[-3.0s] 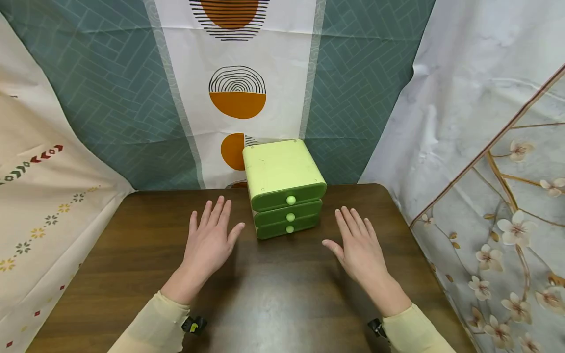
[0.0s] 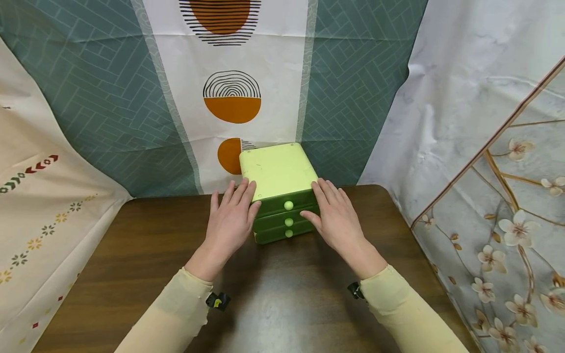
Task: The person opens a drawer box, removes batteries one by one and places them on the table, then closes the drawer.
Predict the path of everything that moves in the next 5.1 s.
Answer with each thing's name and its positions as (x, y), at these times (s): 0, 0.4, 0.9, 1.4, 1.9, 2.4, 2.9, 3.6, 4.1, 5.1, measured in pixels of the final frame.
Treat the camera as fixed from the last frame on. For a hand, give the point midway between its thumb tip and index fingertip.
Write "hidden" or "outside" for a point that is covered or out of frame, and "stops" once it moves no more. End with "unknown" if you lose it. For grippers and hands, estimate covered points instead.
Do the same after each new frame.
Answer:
green drawer with round knob: (287, 202) (285, 203) (281, 204) (277, 204) stops
right hand: (305, 198) (304, 202) (299, 206) (296, 208) (294, 209) (294, 206) (294, 204) (285, 211) (275, 219) (270, 208)

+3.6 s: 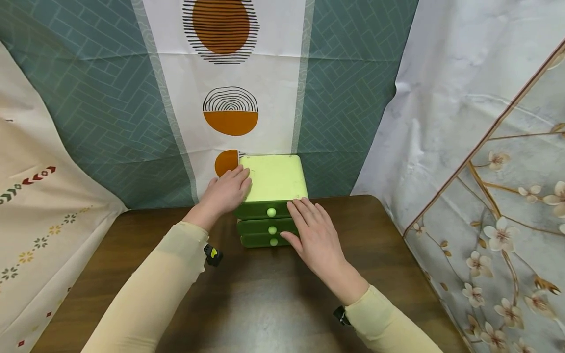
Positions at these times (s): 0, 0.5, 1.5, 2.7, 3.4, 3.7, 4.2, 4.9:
green drawer with round knob: (272, 209) (272, 209) (272, 209) (271, 211) (270, 212) (271, 214) (271, 217) (273, 223)
right hand: (283, 219) (272, 227) (267, 217) (268, 220) (268, 222) (268, 225) (271, 232) (272, 241)

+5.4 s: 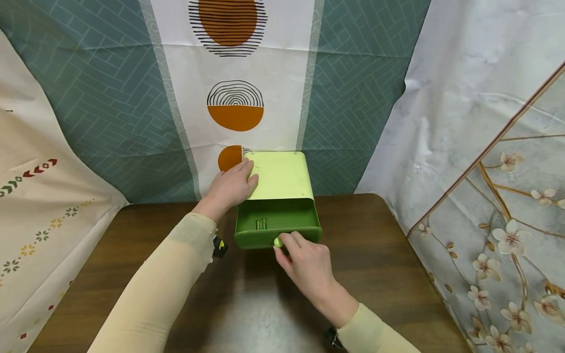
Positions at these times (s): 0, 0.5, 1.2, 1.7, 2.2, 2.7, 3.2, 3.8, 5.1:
right hand: (276, 246) (276, 249) (275, 255) (275, 257) (275, 259) (277, 261) (280, 255) (278, 234) (263, 231)

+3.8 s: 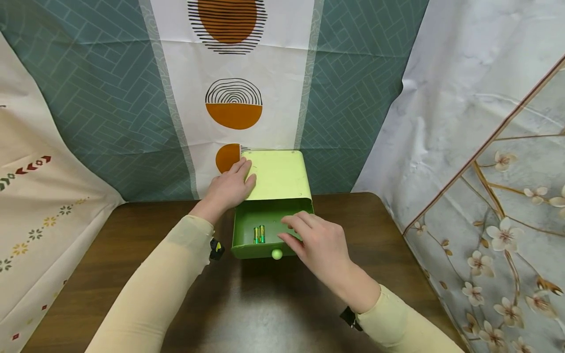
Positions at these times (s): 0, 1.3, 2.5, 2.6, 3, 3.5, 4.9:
green and gold battery: (262, 233) (262, 233) (260, 232) (260, 232) (261, 231) (263, 231) (272, 220)
right hand: (278, 232) (262, 230) (259, 236) (259, 237) (260, 237) (260, 238) (269, 226)

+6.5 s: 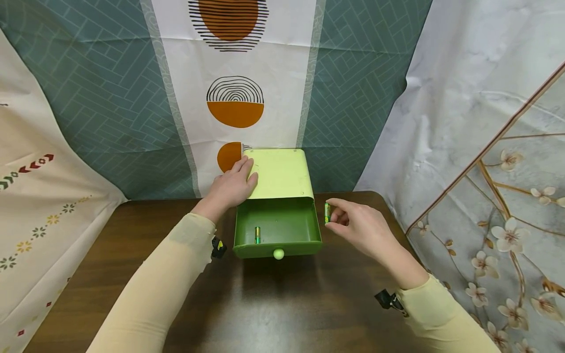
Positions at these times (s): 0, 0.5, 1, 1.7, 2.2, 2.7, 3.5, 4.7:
green and gold battery: (327, 213) (336, 216) (341, 218) (335, 224) (332, 226) (329, 225) (325, 221) (324, 219)
right hand: (324, 216) (333, 218) (339, 221) (332, 227) (331, 229) (326, 225) (322, 221) (320, 219)

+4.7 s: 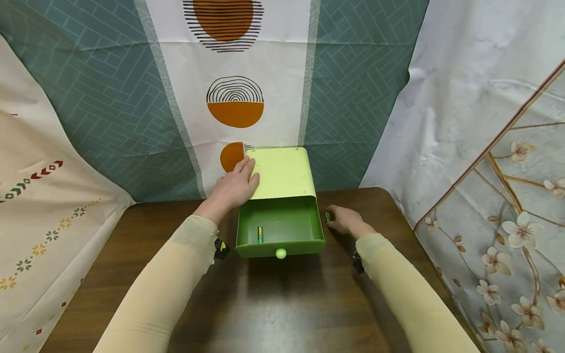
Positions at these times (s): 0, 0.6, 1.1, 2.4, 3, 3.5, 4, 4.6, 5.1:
right hand: (325, 217) (325, 217) (325, 217) (331, 216) (325, 218) (323, 215) (321, 210) (311, 211) (295, 216)

